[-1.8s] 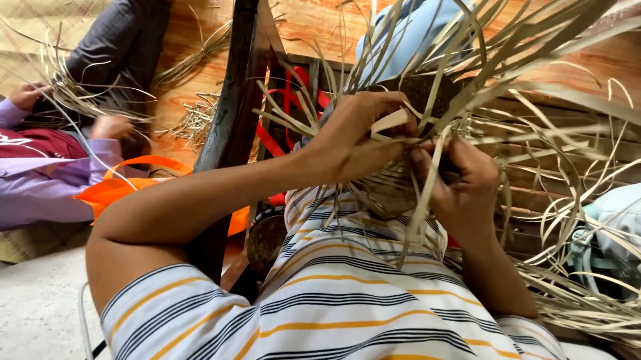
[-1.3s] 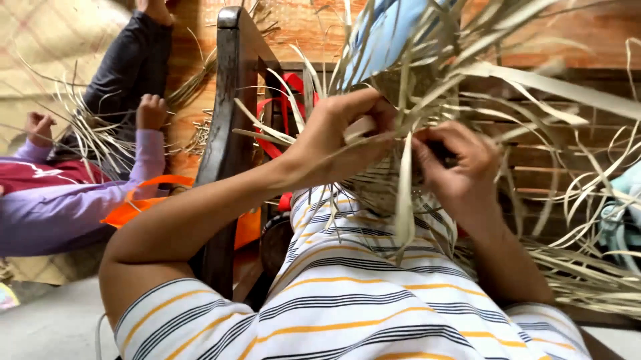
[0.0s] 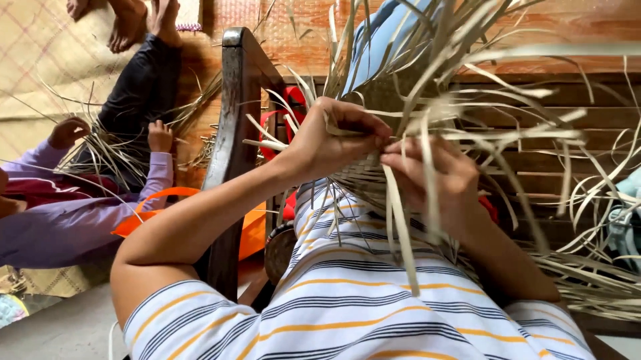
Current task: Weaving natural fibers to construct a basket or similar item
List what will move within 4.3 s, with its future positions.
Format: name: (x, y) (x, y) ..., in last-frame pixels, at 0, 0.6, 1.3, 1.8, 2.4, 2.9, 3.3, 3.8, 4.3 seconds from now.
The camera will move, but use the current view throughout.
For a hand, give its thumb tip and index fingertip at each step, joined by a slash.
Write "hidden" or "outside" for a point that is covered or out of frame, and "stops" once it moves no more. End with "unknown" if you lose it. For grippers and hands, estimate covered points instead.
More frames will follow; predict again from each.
partly woven straw basket: (389, 138) (389, 139) (405, 139) (409, 147) (414, 147) (414, 143) (409, 140) (438, 145) (402, 147)
left hand: (385, 144)/(390, 138) (394, 149)/(387, 132) (401, 133)/(403, 116) (398, 143)/(392, 124) (408, 151)/(403, 143) (405, 145)/(406, 146) (407, 138)/(407, 123) (435, 132)/(428, 127) (396, 142)/(395, 129)
right hand: (386, 170)/(386, 159) (398, 164)/(397, 154) (412, 125)/(413, 118) (403, 139)/(407, 130) (402, 144)/(410, 136) (411, 143)/(408, 141) (404, 156)/(407, 157) (461, 161)/(470, 145) (411, 154)/(404, 149)

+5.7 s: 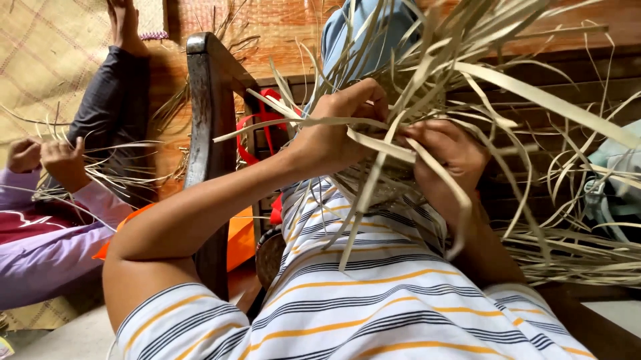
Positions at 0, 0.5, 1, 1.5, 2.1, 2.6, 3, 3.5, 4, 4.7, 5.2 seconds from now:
partly woven straw basket: (393, 138) (393, 143) (388, 137) (393, 134) (387, 139) (387, 138) (376, 136) (376, 140) (380, 139) (386, 143) (391, 146)
left hand: (388, 139)/(388, 118) (385, 137)/(386, 111) (374, 150)/(390, 110) (381, 138)/(373, 124) (380, 139)/(377, 127) (377, 127)/(374, 131) (354, 139)/(345, 143) (364, 142)/(357, 152) (374, 141)/(368, 153) (370, 153)/(367, 160) (373, 152)/(361, 158)
right hand: (408, 139)/(407, 138) (387, 161)/(386, 160) (399, 139)/(401, 132) (416, 138)/(420, 125) (391, 134)/(392, 130) (383, 134)/(388, 125) (382, 130)/(390, 126) (339, 174)/(361, 165) (372, 157)/(374, 153) (379, 153)/(382, 147) (382, 148)/(385, 138)

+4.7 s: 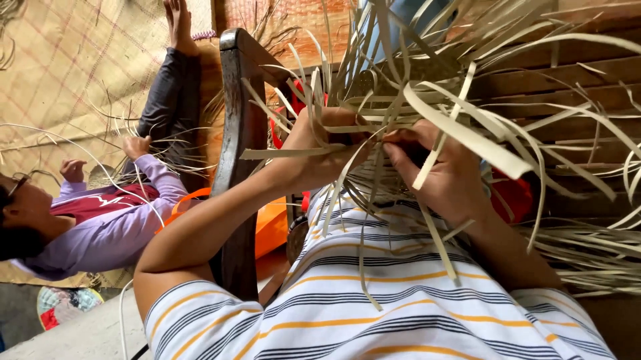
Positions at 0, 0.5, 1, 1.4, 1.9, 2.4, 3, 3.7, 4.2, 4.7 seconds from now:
left hand: (375, 146)/(371, 152) (378, 144)/(364, 150) (381, 142)/(372, 139) (387, 138)/(373, 126) (388, 141)/(388, 133) (394, 144)/(390, 135) (388, 147)/(390, 136) (389, 145)/(387, 130) (385, 153)/(392, 135) (389, 147)/(395, 126)
right hand: (386, 144)/(389, 139) (389, 140)/(393, 130) (391, 154)/(392, 152) (422, 153)/(421, 135) (406, 143)/(406, 133) (401, 160)/(401, 146) (418, 158)/(418, 150) (409, 136)/(418, 124) (407, 144)/(413, 128) (412, 149)/(413, 111)

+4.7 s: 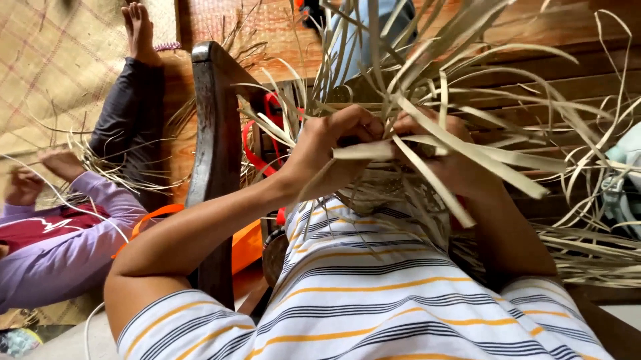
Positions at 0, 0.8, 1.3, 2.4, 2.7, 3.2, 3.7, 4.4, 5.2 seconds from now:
partly woven straw basket: (386, 142) (379, 137) (375, 143) (385, 141) (386, 141) (386, 141) (386, 141) (397, 141) (404, 74)
left hand: (374, 153)/(379, 133) (377, 148)/(373, 146) (372, 148)/(379, 144) (383, 141)/(386, 145) (386, 149)/(379, 149) (389, 152)/(380, 149) (398, 149)/(382, 155) (398, 149)/(395, 149) (425, 103)/(419, 89)
right hand: (393, 156)/(393, 121) (385, 145)/(394, 138) (388, 151)/(395, 144) (401, 149)/(404, 144) (399, 166)/(398, 160) (400, 159)/(399, 156) (414, 143)/(427, 135) (415, 141)/(421, 138) (414, 140)/(428, 105)

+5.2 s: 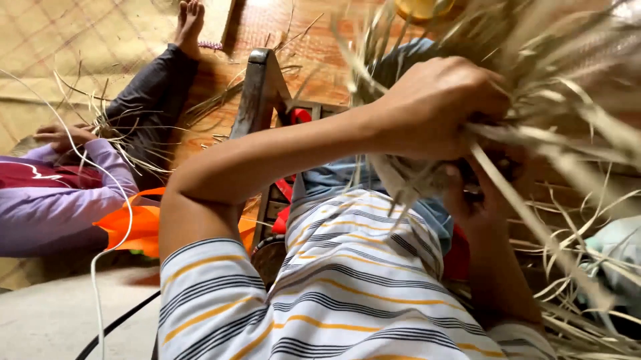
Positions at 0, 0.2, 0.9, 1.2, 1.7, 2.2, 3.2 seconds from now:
partly woven straw basket: (456, 110) (444, 43) (399, 43) (394, 50) (393, 43) (385, 48) (399, 47)
left hand: (472, 136)/(470, 123) (443, 111)/(446, 110) (404, 79)/(405, 78) (416, 40)/(417, 38) (418, 38)/(408, 24) (399, 59)/(410, 69) (434, 43)/(448, 41)
right hand: (448, 168)/(466, 142) (438, 140)/(457, 141) (473, 70)/(481, 43) (505, 61)/(492, 39) (492, 46)/(465, 37) (437, 68)/(438, 56) (443, 67)/(444, 57)

